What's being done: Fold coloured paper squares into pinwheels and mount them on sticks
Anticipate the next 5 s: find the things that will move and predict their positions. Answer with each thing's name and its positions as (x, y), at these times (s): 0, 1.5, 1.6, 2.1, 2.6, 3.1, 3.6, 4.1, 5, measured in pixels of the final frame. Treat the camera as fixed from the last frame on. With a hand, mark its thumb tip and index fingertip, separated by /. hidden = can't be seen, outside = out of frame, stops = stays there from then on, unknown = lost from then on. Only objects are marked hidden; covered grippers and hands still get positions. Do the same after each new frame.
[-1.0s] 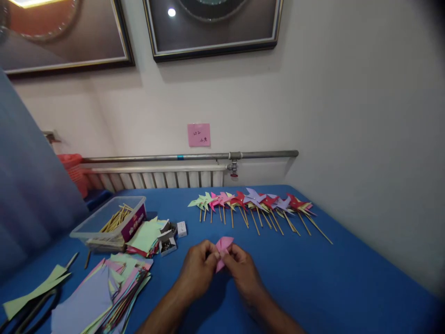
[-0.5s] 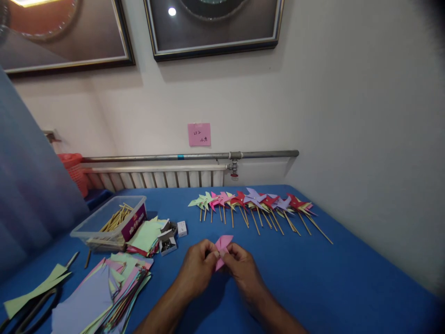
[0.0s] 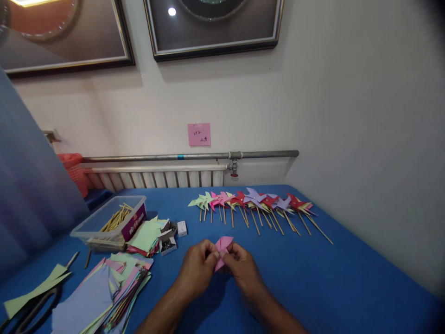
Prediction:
pink paper pinwheel: (222, 250) (221, 251) (221, 252) (220, 250) (220, 252) (221, 251) (218, 257) (215, 258) (219, 254)
left hand: (215, 252)/(215, 260) (213, 252)/(215, 259) (213, 253)/(214, 260) (213, 252)/(214, 259) (212, 254)/(213, 260) (212, 253)/(215, 260) (212, 252)/(215, 246) (210, 233)/(209, 241) (226, 254)/(215, 242)
right hand: (217, 249)/(220, 254) (215, 249)/(219, 255) (215, 249)/(219, 255) (215, 248)/(217, 254) (214, 252)/(218, 255) (214, 252)/(220, 256) (214, 253)/(212, 248) (215, 255)/(212, 252) (214, 251)/(218, 249)

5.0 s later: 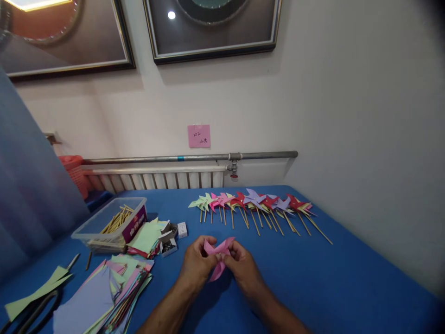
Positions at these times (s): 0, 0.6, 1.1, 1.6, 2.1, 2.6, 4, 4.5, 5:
left hand: (227, 256)/(215, 243) (219, 256)/(215, 244) (220, 250)/(216, 245) (221, 254)/(214, 239) (203, 227)/(201, 237) (207, 240)/(205, 248) (126, 202)/(128, 202) unknown

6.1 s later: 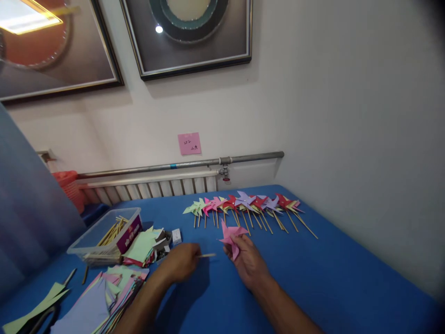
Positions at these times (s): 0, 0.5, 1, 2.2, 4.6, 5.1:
pink paper pinwheel: (232, 238) (221, 246) (225, 240) (220, 246) stops
thin wooden stick: (204, 256) (211, 254) (208, 240) (211, 253) stops
left hand: (197, 257)/(200, 265) (208, 254)/(211, 261) (209, 242)/(207, 249) (218, 246)/(212, 259) (213, 251)/(211, 257) (212, 252)/(210, 257)
right hand: (227, 233)/(233, 237) (218, 240)/(223, 247) (221, 235)/(225, 237) (218, 242)/(221, 243) (216, 243)/(220, 244) (215, 243)/(219, 245)

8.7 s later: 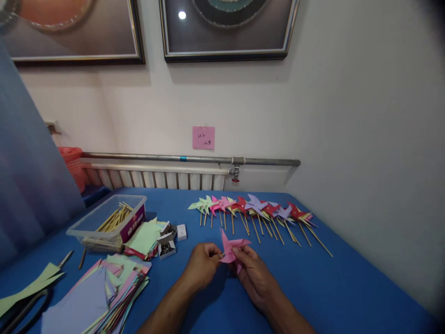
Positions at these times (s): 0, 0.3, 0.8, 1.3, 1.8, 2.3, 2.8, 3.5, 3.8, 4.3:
left hand: (225, 254)/(221, 260) (224, 255)/(221, 260) (225, 260)/(222, 262) (223, 261)/(224, 261) (221, 262)/(223, 261) (219, 261)/(222, 261) stops

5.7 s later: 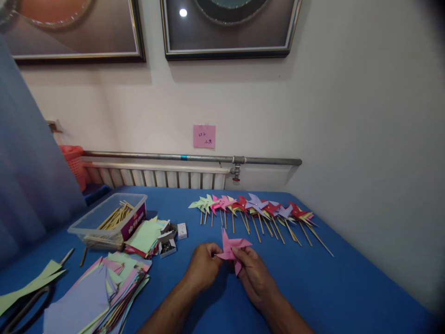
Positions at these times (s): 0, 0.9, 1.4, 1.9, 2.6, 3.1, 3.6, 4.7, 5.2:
pink paper pinwheel: (232, 250) (233, 251) (233, 251) (233, 250) (232, 241) (219, 224) (219, 223) (218, 224) (225, 220)
thin wooden stick: hidden hidden hidden hidden (218, 252) (215, 254) (221, 249) (222, 250) (228, 247)
right hand: (231, 245)/(233, 249) (230, 245)/(233, 249) (230, 246)/(234, 250) (231, 246)/(235, 249) (238, 237)/(240, 243) (213, 264)/(216, 273) (218, 257)/(221, 269) (221, 258)/(223, 268) (226, 252)/(228, 264)

